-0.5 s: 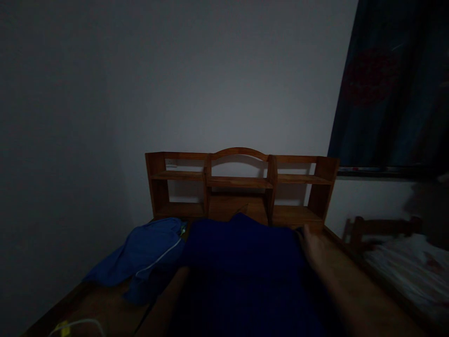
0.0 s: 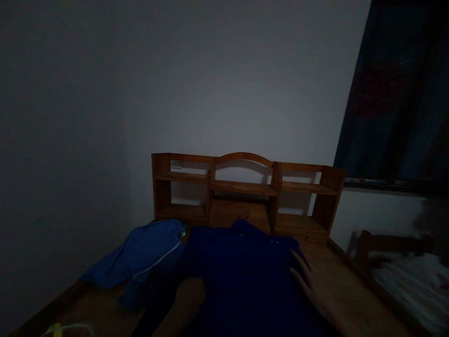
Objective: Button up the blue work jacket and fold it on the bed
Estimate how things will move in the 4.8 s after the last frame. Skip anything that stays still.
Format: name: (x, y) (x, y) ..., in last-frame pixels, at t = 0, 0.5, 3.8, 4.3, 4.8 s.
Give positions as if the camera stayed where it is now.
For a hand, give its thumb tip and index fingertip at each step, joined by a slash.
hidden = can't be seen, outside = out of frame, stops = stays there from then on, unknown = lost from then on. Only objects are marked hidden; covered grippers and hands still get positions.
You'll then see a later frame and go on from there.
dark blue work jacket: (242, 283) (242, 283) hidden (256, 312) (258, 311)
right hand: (294, 273)/(295, 254) (303, 304)/(299, 280) unknown

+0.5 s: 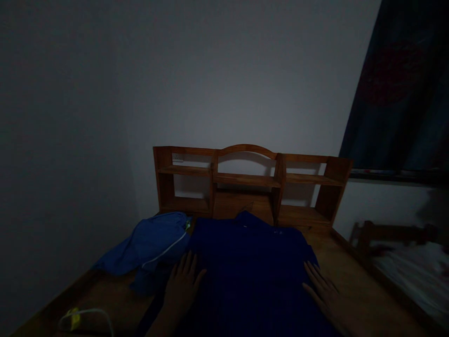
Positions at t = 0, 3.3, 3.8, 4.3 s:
dark blue work jacket: (249, 279) hidden (262, 298) (263, 297)

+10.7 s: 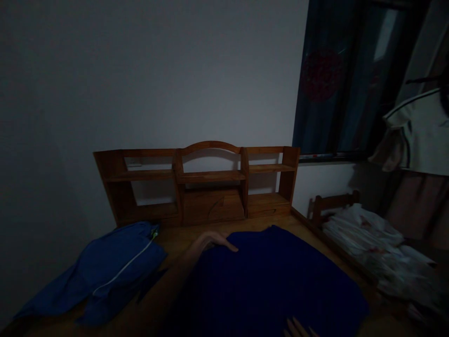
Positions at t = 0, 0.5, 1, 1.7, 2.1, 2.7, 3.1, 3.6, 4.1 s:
dark blue work jacket: (270, 283) (257, 292) (248, 286) (232, 279) (232, 281) (235, 280) (240, 282) (243, 277) (237, 282)
left hand: (238, 253)/(239, 246) (218, 252)/(217, 245) (184, 208)/(189, 208) (154, 306)/(149, 295) (225, 271)/(221, 251) (227, 281)/(226, 257) (232, 246)/(230, 226) (214, 239)/(219, 234) (216, 238)/(218, 233)

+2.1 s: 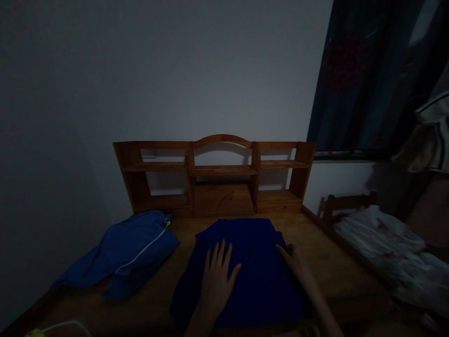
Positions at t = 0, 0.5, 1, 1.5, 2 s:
dark blue work jacket: (243, 271) (247, 271) (252, 273) (254, 269) (248, 273)
left hand: (238, 262)/(233, 242) (240, 271)/(239, 249) (244, 239)/(242, 219) (226, 231)/(230, 226) (227, 230)/(228, 226)
right hand: (279, 243)/(282, 252) (297, 254)/(291, 256) (279, 243)/(274, 239) (288, 245)/(281, 234) (292, 250)/(293, 250)

